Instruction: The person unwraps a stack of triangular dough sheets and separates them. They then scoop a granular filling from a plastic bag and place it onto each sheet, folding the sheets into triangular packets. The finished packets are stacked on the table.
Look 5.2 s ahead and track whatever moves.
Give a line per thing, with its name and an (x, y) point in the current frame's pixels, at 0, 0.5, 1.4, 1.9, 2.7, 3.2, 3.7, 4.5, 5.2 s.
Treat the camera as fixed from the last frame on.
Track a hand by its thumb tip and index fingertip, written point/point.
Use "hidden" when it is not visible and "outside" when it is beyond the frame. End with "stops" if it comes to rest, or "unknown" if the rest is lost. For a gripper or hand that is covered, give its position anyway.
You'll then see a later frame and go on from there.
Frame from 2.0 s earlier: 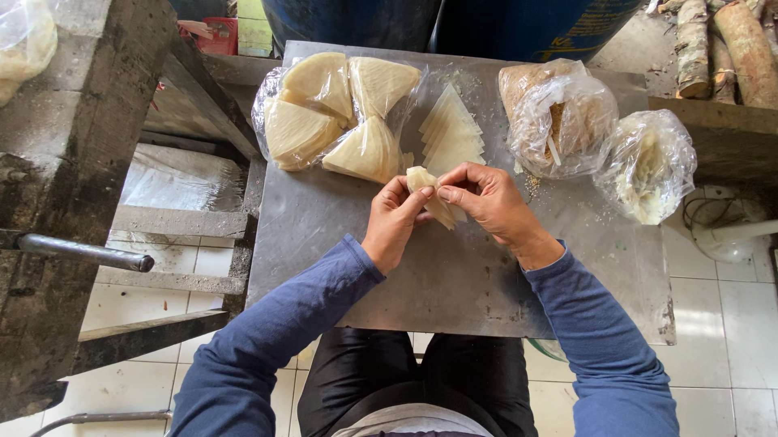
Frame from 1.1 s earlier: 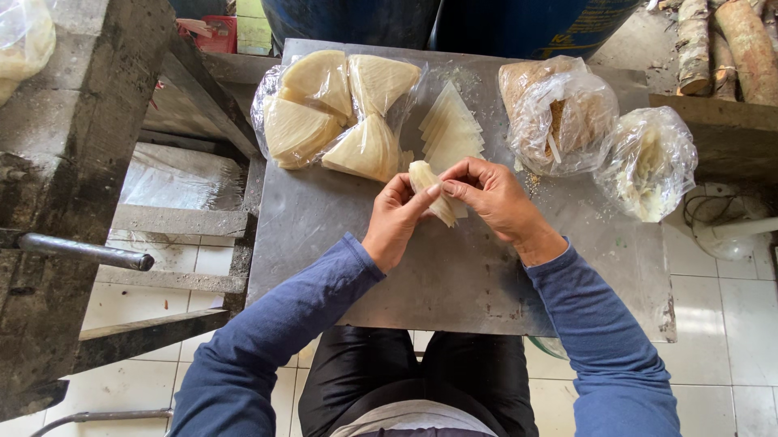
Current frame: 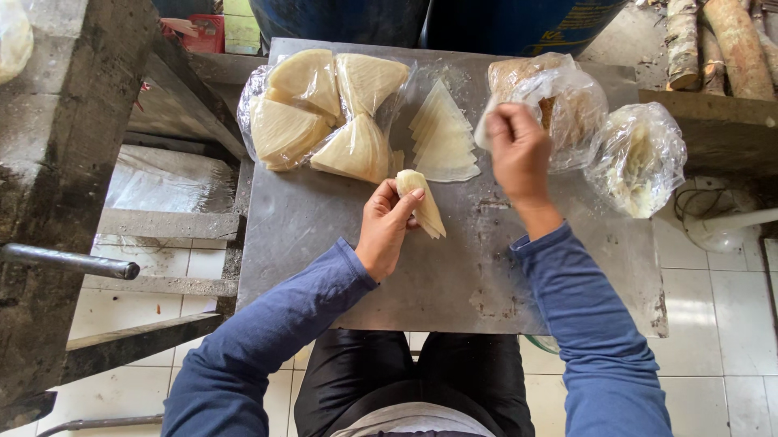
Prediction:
small stack of triangular dough sheets: (421, 202) (418, 201) (418, 197) (416, 184) (419, 188) (408, 197) (407, 197) (419, 194) (425, 197)
triangular dough sheet: (485, 127) (440, 165) (445, 174) (445, 174) (445, 174) (445, 174) hidden hidden hidden
triangular dough sheet: hidden hidden hidden hidden (491, 145) (490, 138) (444, 175) (447, 185) (447, 185)
left hand: (417, 192)/(413, 194) (415, 190)/(410, 192) (412, 187)/(410, 188) (413, 186)/(418, 189) (396, 183)/(397, 188) (394, 184)/(397, 187) (395, 184)/(395, 190) (412, 187)/(416, 190) (421, 190)/(424, 194)
right hand: (489, 119)/(489, 118) (442, 181)/(437, 172) (446, 185)/(440, 173) (428, 201)/(428, 178) (516, 131)/(511, 127) (494, 134)/(491, 131) (446, 196)/(438, 182) (439, 197)/(441, 177) (437, 197)/(435, 185)

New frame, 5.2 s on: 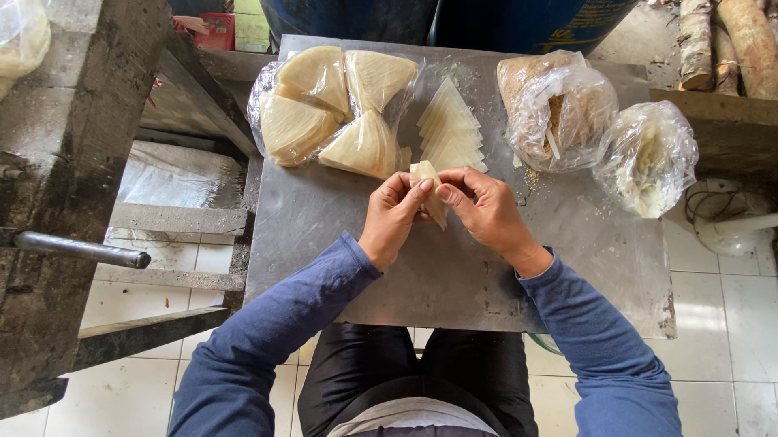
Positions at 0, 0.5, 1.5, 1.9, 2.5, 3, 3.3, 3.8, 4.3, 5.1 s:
small stack of triangular dough sheets: (429, 191) (413, 190) (406, 174) (398, 170) (398, 173) (419, 192) (429, 196) (399, 181) stops
triangular dough sheet: hidden (471, 161) (493, 148) (459, 177) (451, 183) (453, 187) (453, 187) (453, 187) hidden hidden
triangular dough sheet: hidden hidden hidden hidden hidden hidden hidden (493, 150) (450, 186) (444, 193)
left hand: (425, 183)/(428, 188) (409, 173)/(407, 182) (403, 166)/(404, 162) (389, 158)/(390, 155) (391, 161)/(391, 158) (423, 185)/(415, 186) (425, 187)/(425, 190) (390, 161)/(394, 164) stops
right hand: (441, 191)/(439, 178) (482, 153)/(476, 147) (514, 135)/(509, 134) (451, 170)/(451, 161) (437, 213)/(433, 198) (441, 206)/(442, 178) (439, 200)/(435, 187) (500, 144)/(498, 141) (454, 209)/(445, 197) (443, 221)/(436, 210)

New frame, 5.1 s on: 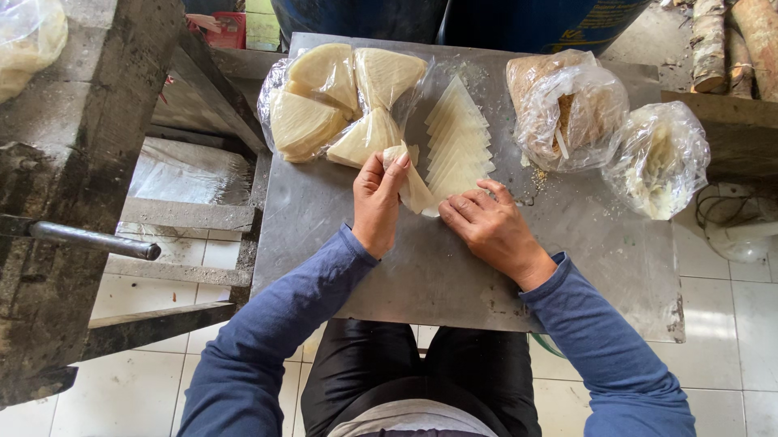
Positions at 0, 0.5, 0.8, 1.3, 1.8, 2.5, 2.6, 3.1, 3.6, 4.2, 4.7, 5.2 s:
small stack of triangular dough sheets: (410, 181) (435, 191) (447, 202) (411, 179) (408, 177) (407, 180) (407, 180) (423, 180) (463, 195) (445, 206) stops
triangular dough sheet: hidden hidden hidden (496, 168) (455, 197) (452, 200) (452, 200) (454, 218) (454, 218) hidden hidden hidden
left hand: (400, 158)/(404, 160) (440, 188)/(433, 191) (441, 191)/(441, 198) (400, 156)/(407, 166) (395, 152)/(402, 162) (396, 154)/(404, 163) (396, 154)/(405, 162) (411, 164)/(423, 176) (429, 182)/(448, 198) (434, 176)/(431, 170) (433, 194)/(431, 181) (435, 200)/(431, 182)
right hand: (451, 219)/(444, 208) (453, 215)/(452, 184) (455, 203)/(451, 188) (499, 167)/(498, 160) (456, 218)/(447, 205) (448, 229)/(443, 218) (448, 229)/(444, 218) (450, 217)/(458, 188) (466, 195)/(464, 180) (455, 215)/(452, 200) (442, 229)/(436, 210) (440, 234)/(433, 216)

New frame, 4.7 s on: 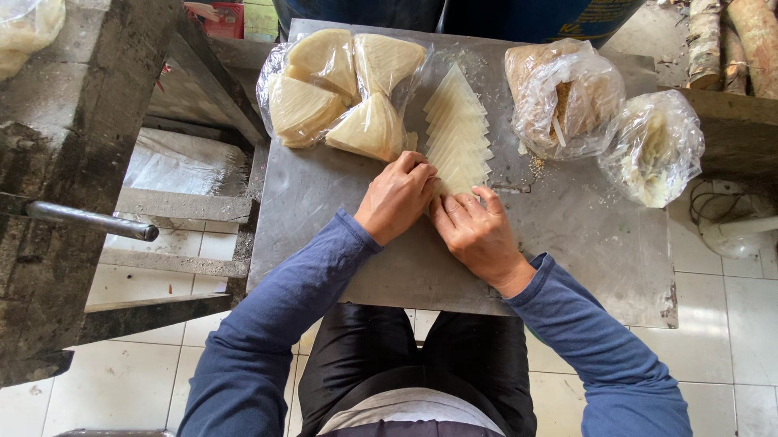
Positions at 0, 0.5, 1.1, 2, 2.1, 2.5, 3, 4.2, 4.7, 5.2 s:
small stack of triangular dough sheets: (447, 194) (446, 195) (457, 208) stops
left hand: (433, 184)/(432, 172) (435, 190)/(431, 173) (436, 190)/(434, 171) (448, 196)/(443, 178) stops
right hand: (442, 218)/(436, 199) (440, 223)/(433, 205) (430, 231)/(436, 202) (637, 191)/(609, 175) (636, 193)/(607, 175) (663, 178)/(641, 156) (652, 176)/(634, 165) (649, 186)/(635, 185) (669, 194)/(642, 190) (680, 190)/(649, 191)

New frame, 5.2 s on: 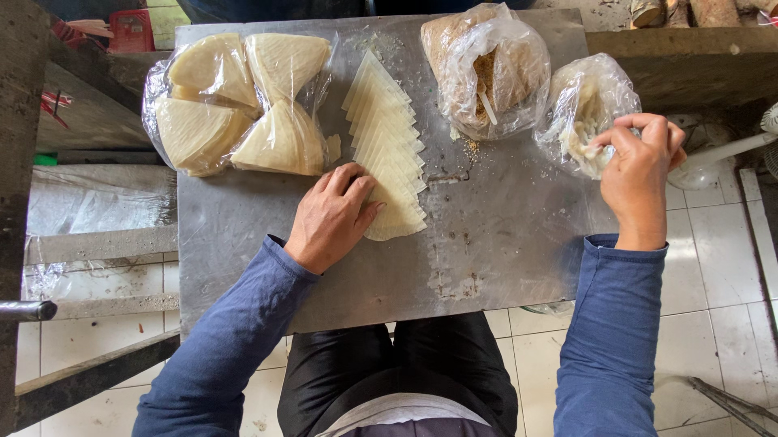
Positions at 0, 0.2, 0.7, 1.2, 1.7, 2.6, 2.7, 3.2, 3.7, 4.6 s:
dollop of pale paste: (591, 151) (600, 146) (555, 149) (396, 179) (381, 180) (387, 182) (387, 183) (380, 174) hidden hidden
left hand: (379, 206)/(370, 184) (380, 206)/(370, 184) (385, 216)/(371, 183) (385, 217)/(361, 177) (386, 218)/(362, 178) (389, 219)/(363, 179) (390, 219)/(363, 176) (389, 221)/(363, 164) (389, 222)/(365, 168) (369, 170)/(366, 138)
right hand: (623, 151)/(593, 157) (627, 150)/(597, 156) (585, 149)/(563, 151) (414, 174)/(396, 177) (409, 190)/(381, 178) (439, 154)/(393, 164) (435, 168)/(389, 184) (421, 167)/(379, 174) (427, 144)/(377, 153) (419, 136)/(377, 136)

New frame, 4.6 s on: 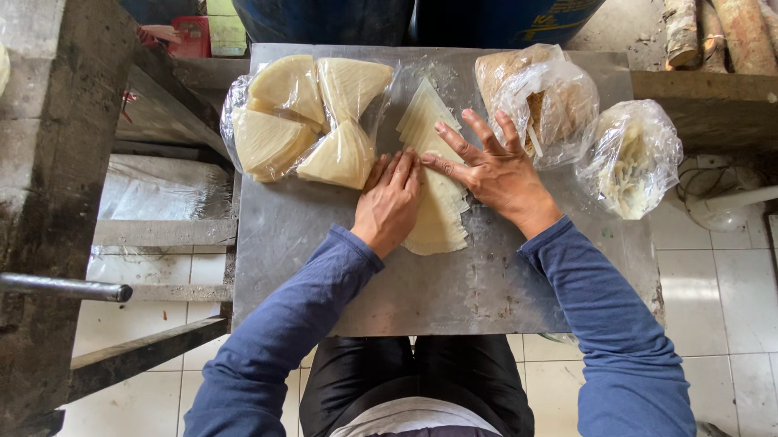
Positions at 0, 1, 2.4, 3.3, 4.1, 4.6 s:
left hand: (414, 185)/(415, 156) (418, 182)/(415, 165) (409, 173)/(409, 150) stops
right hand: (465, 158)/(425, 155) (439, 159)/(428, 129) (457, 158)/(447, 130) (464, 123)/(419, 123) (449, 91)/(416, 85) (459, 82)/(440, 70)

